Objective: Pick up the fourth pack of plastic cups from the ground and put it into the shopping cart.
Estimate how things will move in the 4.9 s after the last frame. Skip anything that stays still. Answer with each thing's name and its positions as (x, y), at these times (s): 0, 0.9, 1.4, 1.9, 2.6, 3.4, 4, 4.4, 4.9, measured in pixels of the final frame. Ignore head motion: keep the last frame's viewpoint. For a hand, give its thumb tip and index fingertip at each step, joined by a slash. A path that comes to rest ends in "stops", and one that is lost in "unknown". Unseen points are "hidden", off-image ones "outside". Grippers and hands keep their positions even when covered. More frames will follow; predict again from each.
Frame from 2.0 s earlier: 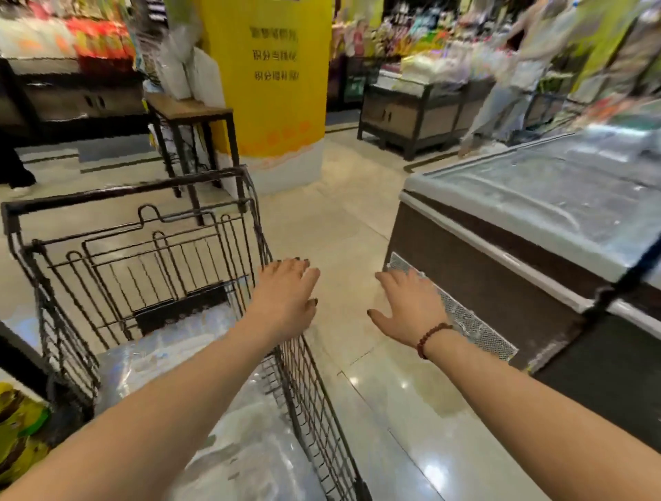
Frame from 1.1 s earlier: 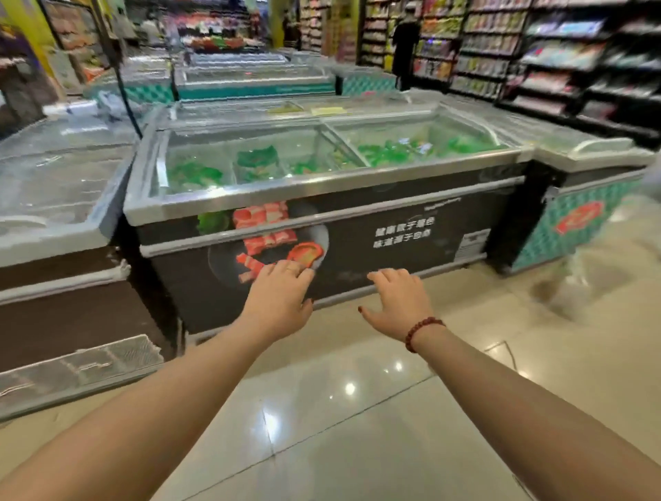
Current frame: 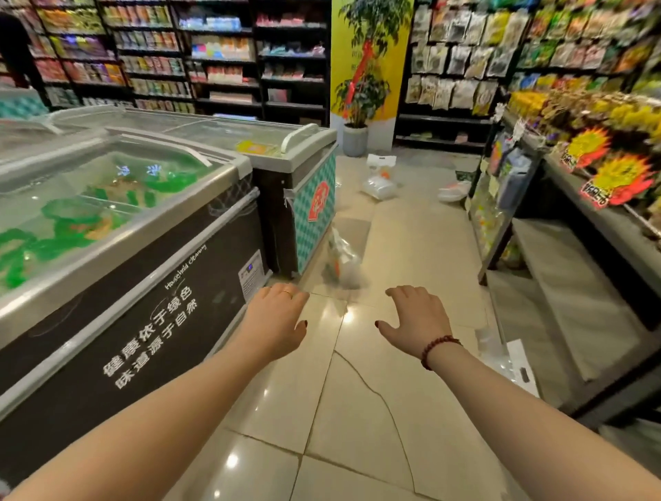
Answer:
pack of clear plastic cups with white handle top: (344, 262) (344, 262) (344, 262) (344, 262) (344, 262) (353, 259) (357, 245) (364, 199) (396, 139)
left hand: (310, 316)/(309, 291) (321, 202)/(321, 193) (318, 189)/(318, 184) (326, 209)/(326, 205) (336, 246)/(326, 238) (340, 250)/(338, 248) (343, 236)/(338, 235) (347, 189)/(342, 190) (377, 130)/(375, 131)
right hand: (376, 317)/(385, 289) (361, 205)/(367, 197) (349, 194)/(354, 190) (350, 219)/(356, 217) (343, 261)/(364, 253) (357, 258)/(369, 261) (368, 246)/(371, 249) (375, 200)/(380, 207) (408, 142)/(414, 147)

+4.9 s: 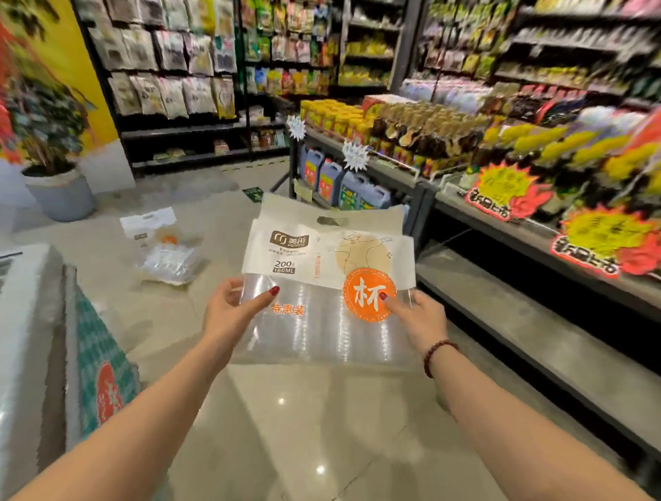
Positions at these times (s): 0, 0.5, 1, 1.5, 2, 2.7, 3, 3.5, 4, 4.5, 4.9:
pack of clear plastic cups with white handle top: (327, 284) (617, 330) hidden hidden hidden hidden hidden hidden hidden hidden hidden
left hand: (279, 290)/(255, 283) (530, 304)/(495, 285) unknown
right hand: (380, 295)/(387, 295) outside unknown

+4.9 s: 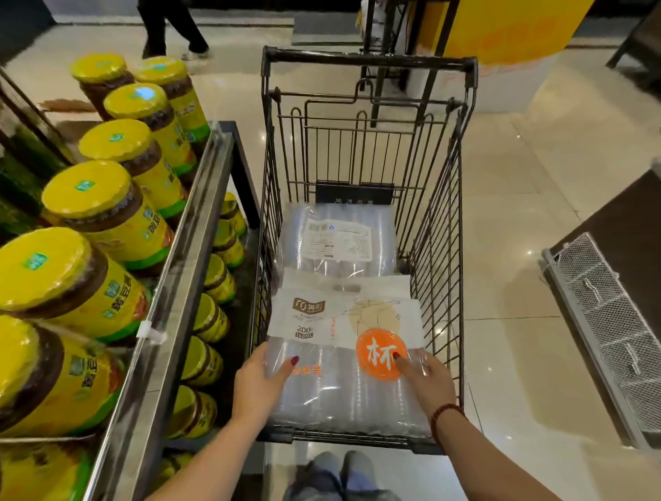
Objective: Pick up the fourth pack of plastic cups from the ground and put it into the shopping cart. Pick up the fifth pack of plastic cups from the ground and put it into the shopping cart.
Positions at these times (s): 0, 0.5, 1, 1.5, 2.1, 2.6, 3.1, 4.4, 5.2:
pack of clear plastic cups with white handle top: (346, 353) (333, 370) stops
left hand: (295, 359)/(285, 345) (301, 311)/(290, 283) (516, 340)/(532, 306) outside unknown
right hand: (391, 355)/(401, 359) (401, 334)/(414, 310) (592, 392)/(632, 362) outside unknown

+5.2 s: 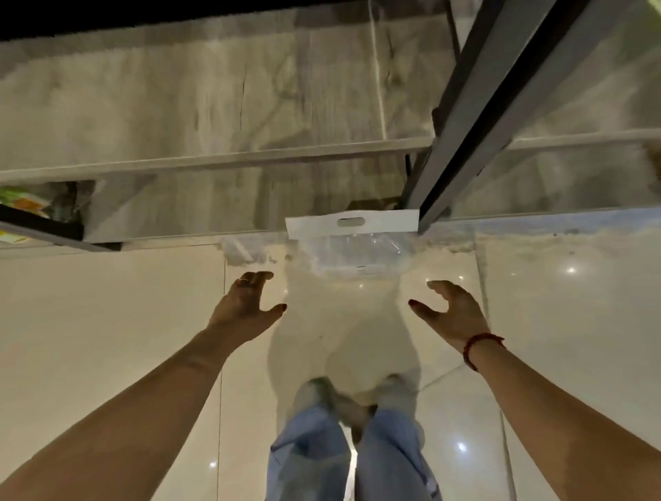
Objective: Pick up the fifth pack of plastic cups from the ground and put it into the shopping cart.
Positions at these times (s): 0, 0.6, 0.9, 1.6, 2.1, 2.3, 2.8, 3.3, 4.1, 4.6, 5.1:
pack of clear plastic cups with white handle top: (353, 243) (353, 243) (354, 239) (401, 282) outside hidden hidden hidden hidden hidden hidden
left hand: (284, 302)/(270, 270) (331, 278)/(299, 252) (333, 269)/(312, 248) (351, 299)/(330, 282) (556, 318)/(468, 262) unknown
right hand: (410, 304)/(425, 286) (386, 276)/(406, 256) (379, 266)/(396, 249) (435, 306)/(447, 312) outside unknown

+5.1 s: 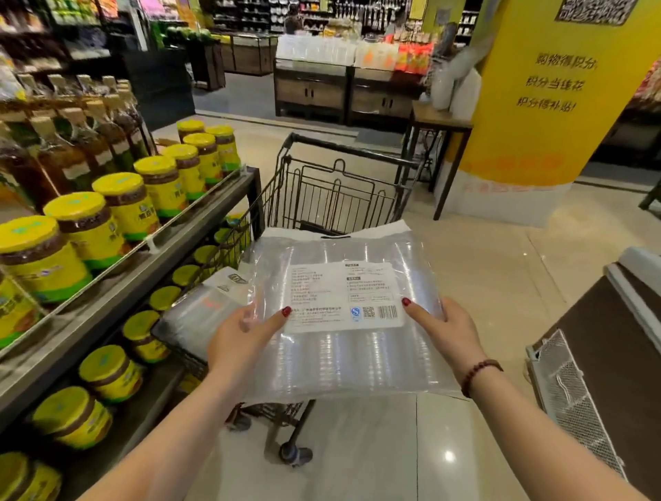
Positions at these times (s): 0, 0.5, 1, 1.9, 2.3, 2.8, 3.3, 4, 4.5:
pack of clear plastic cups with white handle top: (343, 312) (376, 241) (339, 204) (331, 232) (328, 232) (331, 232) (334, 225) (360, 219) (362, 220)
left hand: (285, 309)/(256, 303) (351, 244)/(310, 254) (315, 215)/(290, 222) (328, 246)/(309, 261) (324, 254)/(301, 263) (324, 254)/(301, 261) (308, 220)/(283, 238) (346, 252)/(347, 248) (354, 213)/(318, 233)
right hand: (403, 299)/(412, 302) (419, 227)/(421, 226) (374, 189)/(371, 183) (352, 223)/(345, 212) (352, 226)/(344, 214) (359, 224)/(343, 212) (351, 213)/(335, 198) (378, 203)/(360, 205) (369, 206)/(360, 198)

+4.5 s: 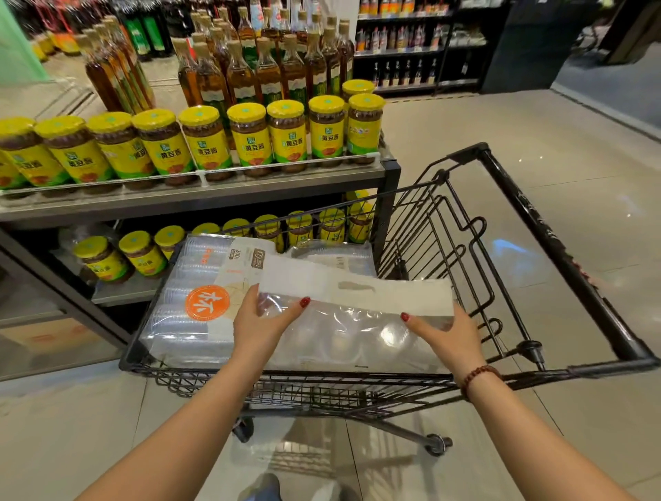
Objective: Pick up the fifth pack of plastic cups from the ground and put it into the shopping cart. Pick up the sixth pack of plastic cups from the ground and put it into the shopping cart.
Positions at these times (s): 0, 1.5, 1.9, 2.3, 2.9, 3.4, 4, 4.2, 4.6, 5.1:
left hand: (306, 299)/(274, 280) outside outside outside unknown
right hand: (403, 317)/(422, 295) outside outside outside outside outside unknown

